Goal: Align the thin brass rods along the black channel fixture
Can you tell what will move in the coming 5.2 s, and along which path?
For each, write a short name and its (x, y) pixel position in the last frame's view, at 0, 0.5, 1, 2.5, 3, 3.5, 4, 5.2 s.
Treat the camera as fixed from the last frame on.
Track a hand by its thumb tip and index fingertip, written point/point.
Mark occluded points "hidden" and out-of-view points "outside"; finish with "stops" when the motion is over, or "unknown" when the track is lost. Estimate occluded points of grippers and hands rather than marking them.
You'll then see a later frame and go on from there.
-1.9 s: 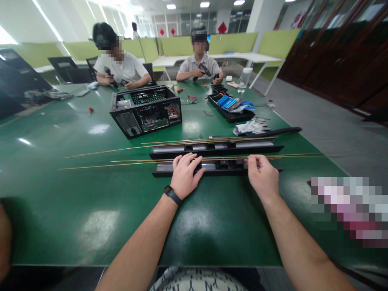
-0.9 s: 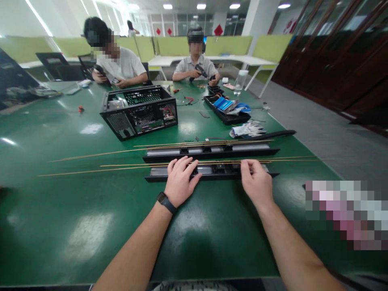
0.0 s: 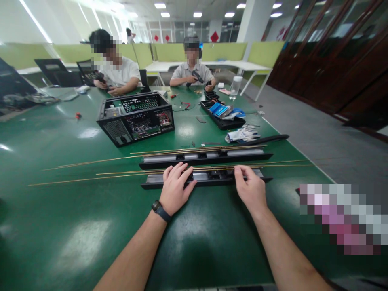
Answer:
thin brass rod: (191, 171) (196, 171) (197, 170) (213, 168) (213, 168) (212, 169) (214, 169) (215, 169)
right hand: (237, 168)/(234, 169) (246, 165)/(243, 167) (242, 166)/(241, 168) (253, 166)/(252, 168) (251, 166)/(250, 167) (249, 165)/(249, 167) (247, 165)/(246, 167) (255, 165)/(255, 167)

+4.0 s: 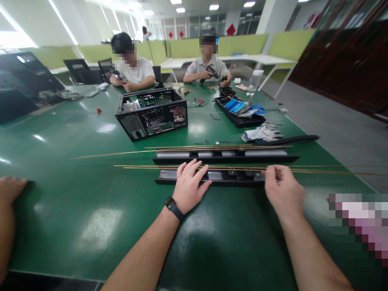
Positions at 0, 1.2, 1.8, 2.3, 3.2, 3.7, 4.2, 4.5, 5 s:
right hand: (269, 168)/(268, 169) (279, 167)/(277, 170) (275, 167)/(273, 169) (275, 167)/(274, 169) (278, 168)/(278, 169) (283, 168)/(283, 170) (289, 168)/(290, 171) (291, 169)/(291, 171) (264, 168)/(263, 170)

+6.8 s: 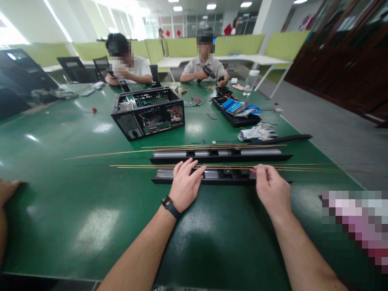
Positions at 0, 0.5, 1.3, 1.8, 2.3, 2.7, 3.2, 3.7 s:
thin brass rod: (224, 168) (226, 168) (221, 168) (218, 168) stops

